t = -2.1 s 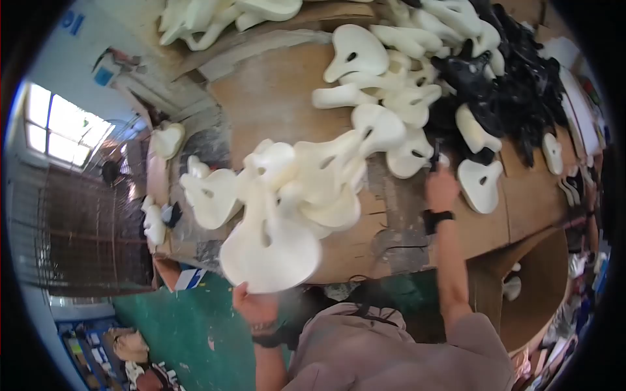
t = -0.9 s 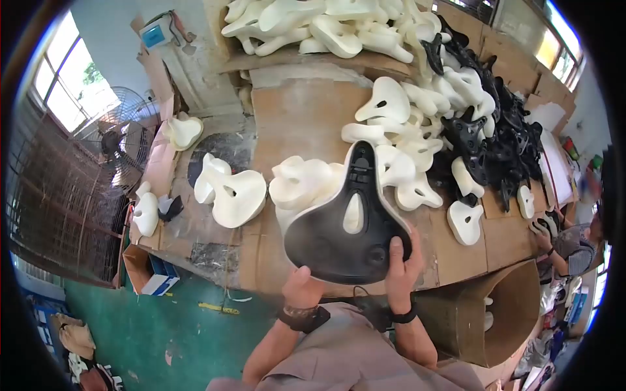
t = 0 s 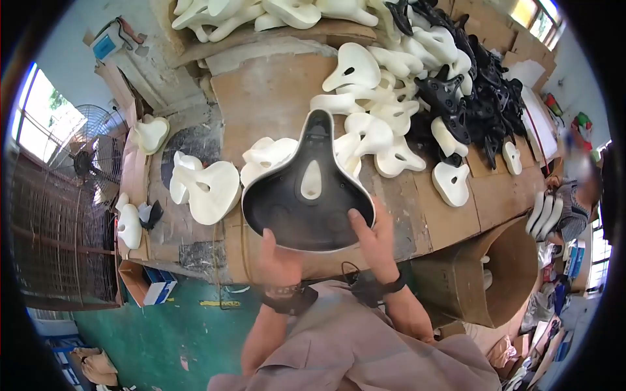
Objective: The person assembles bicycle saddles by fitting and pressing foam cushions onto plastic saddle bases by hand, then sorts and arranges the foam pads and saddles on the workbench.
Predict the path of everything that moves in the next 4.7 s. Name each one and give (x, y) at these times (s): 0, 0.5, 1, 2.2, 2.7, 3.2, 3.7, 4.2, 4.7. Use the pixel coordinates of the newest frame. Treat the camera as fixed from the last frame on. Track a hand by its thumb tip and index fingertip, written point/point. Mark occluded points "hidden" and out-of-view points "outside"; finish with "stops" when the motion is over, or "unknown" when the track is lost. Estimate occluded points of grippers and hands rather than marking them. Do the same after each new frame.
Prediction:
white foam saddle pad: (310, 194) (310, 185) (305, 206) (333, 268) (413, 335) hidden hidden hidden hidden
black plastic saddle base: (310, 195) (310, 188) (280, 204) (317, 249) (408, 322) hidden hidden hidden hidden
white foam saddle pad: hidden hidden hidden (287, 209) (287, 209) (287, 209) (297, 203) (285, 207) (312, 189)
black plastic saddle base: hidden hidden hidden hidden hidden hidden hidden (425, 132) (410, 149)
left hand: (272, 233)/(278, 208) (304, 244)/(285, 206) (269, 223)/(278, 213) (307, 248)/(314, 248) (319, 273)/(321, 250) (281, 221)/(275, 207) (300, 230)/(283, 201) (275, 221)/(257, 210) (286, 199)/(284, 192)
right hand: (350, 215)/(353, 196) (348, 211)/(353, 194) (338, 254)/(336, 204) (366, 241)/(364, 221) (419, 325)/(440, 321) (377, 250)/(387, 240) (408, 177)/(412, 173) (429, 133)/(425, 140) (437, 160)/(430, 162)

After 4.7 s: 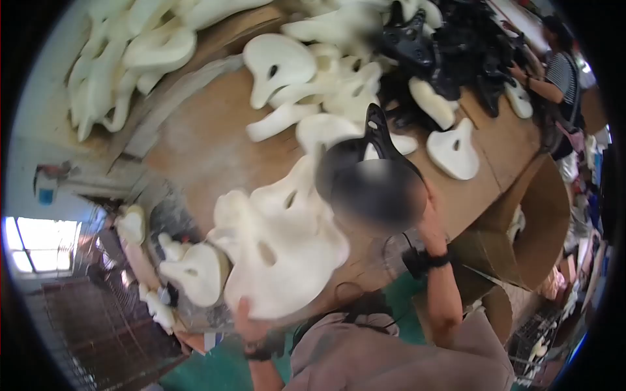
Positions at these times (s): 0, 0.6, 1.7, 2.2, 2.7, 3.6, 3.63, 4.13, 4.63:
white foam saddle pad: (272, 262) (274, 279) (277, 300) (286, 271) (277, 275) (316, 328) (316, 329) (317, 322) (313, 299)
black plastic saddle base: (372, 176) (297, 314) (271, 312) (281, 284) (272, 288) (288, 333) (288, 334) (290, 325) (287, 299)
left hand: (243, 301)/(243, 284) (251, 318)/(250, 291) (231, 324)/(240, 296) (259, 311)/(257, 287) (261, 333)/(257, 295) (277, 315)/(277, 292) (276, 315)/(277, 292) (281, 299)/(280, 282) (271, 308)/(269, 285)
right hand: (415, 183)/(407, 183) (358, 328)/(360, 317) (330, 320)/(343, 296) (330, 303)/(336, 284) (323, 314)/(334, 295) (395, 348)/(331, 331) (394, 350)/(331, 331) (352, 381)/(318, 347) (387, 378)/(359, 296)

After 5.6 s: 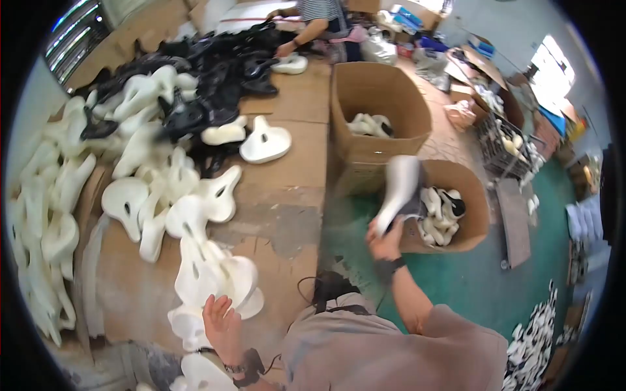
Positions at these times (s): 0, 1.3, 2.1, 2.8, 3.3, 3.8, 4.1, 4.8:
white foam saddle pad: (205, 375) (205, 375) (200, 380) (183, 335) (191, 309) (192, 301) (190, 305) (176, 288)
black plastic saddle base: hidden hidden (269, 231) (214, 237) (191, 313) (191, 308) (186, 310) (175, 291)
left hand: (234, 317)/(210, 295) (227, 346)/(220, 347) outside (193, 378)/(188, 362) (215, 348)/(188, 338) (209, 342)/(189, 327) (193, 342)/(182, 330) (210, 325)/(186, 317)
right hand: (401, 216)/(380, 212) (208, 143)/(210, 141) (268, 211)/(264, 194) (232, 222)/(232, 211) (194, 286)/(187, 276) (191, 282)/(183, 272) (187, 279)/(176, 258) (202, 279)/(196, 263)

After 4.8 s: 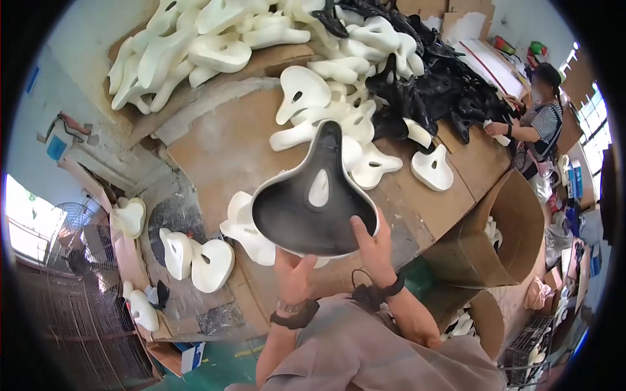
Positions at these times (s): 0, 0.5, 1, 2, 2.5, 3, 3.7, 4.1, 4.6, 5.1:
white foam saddle pad: (316, 199) (316, 222) (371, 256) (368, 256) (361, 254) (501, 314) hidden hidden hidden hidden
black plastic saddle base: (316, 201) (289, 223) (341, 248) (340, 241) (349, 263) (487, 324) hidden hidden hidden hidden
left hand: (312, 252)/(295, 225) (279, 240)/(278, 230) (312, 252)/(314, 243) (319, 253)/(324, 251) (333, 254)/(316, 228) (347, 258)/(348, 234) (209, 256)/(214, 255) (205, 268)/(192, 273) (183, 261)/(191, 271) (171, 276)/(171, 271)
right hand: (355, 220)/(359, 204) (340, 271)/(341, 229) (438, 192)/(388, 192) (409, 215)/(386, 191) (389, 273)/(400, 259) (469, 320)/(462, 302) (434, 253)/(428, 255) (422, 240)/(419, 239) (487, 250)/(490, 245) (400, 193)/(401, 189)

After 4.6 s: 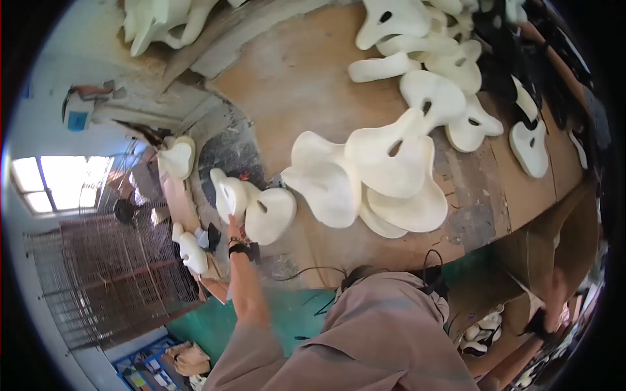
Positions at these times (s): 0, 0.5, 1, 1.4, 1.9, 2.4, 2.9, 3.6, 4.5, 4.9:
white foam saddle pad: (230, 196) (220, 204) (300, 250) (313, 249) (369, 266) (336, 292) (375, 297) (365, 300) (362, 291) (376, 284)
black plastic saddle base: hidden hidden hidden hidden (394, 292) (328, 328) (397, 281) (386, 304) (369, 300) (375, 290)
left hand: (230, 213)/(239, 220) (216, 229)/(217, 223) (294, 284)/(294, 275) (308, 289)/(302, 273) (349, 286)/(322, 261) (334, 317)/(309, 291) (353, 327)/(338, 297) (360, 338)/(332, 299) (348, 335)/(330, 296) (349, 326)/(337, 291)
right hand: (549, 281)/(553, 274) (500, 186)/(500, 178) (499, 97)/(494, 99) (527, 93)/(531, 91) (402, 285)/(376, 288) (346, 340)/(346, 324) (445, 291)/(446, 262) (451, 308)/(453, 270) (434, 304)/(438, 273) (437, 290)/(449, 258)

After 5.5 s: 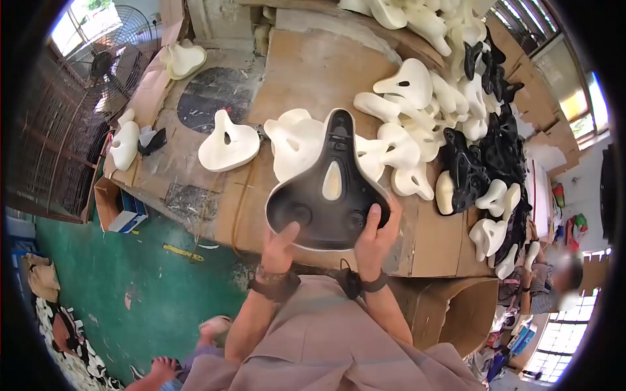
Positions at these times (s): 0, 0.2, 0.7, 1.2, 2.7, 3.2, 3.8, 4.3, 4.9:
white foam saddle pad: (329, 193) (326, 194) (335, 181) (340, 181) (395, 265) (373, 267) (347, 251) (365, 262) (374, 272)
black plastic saddle base: (329, 195) (326, 195) (334, 183) (339, 184) (384, 246) (371, 243) (341, 246) (361, 258) (373, 270)
left hand: (295, 224)/(288, 195) (290, 221)/(282, 189) (323, 233)/(307, 199) (323, 235)/(316, 200) (353, 236)/(355, 230) (333, 223)/(336, 226) (333, 234)/(337, 210) (343, 241)/(351, 227) (374, 260)/(372, 245)
right hand: (377, 206)/(388, 193) (372, 208)/(386, 194) (372, 207)/(378, 193) (374, 213)/(383, 198) (470, 252)/(459, 227) (458, 281)/(452, 246) (366, 274)/(377, 278) (382, 291)/(387, 293) (379, 296)/(377, 301)

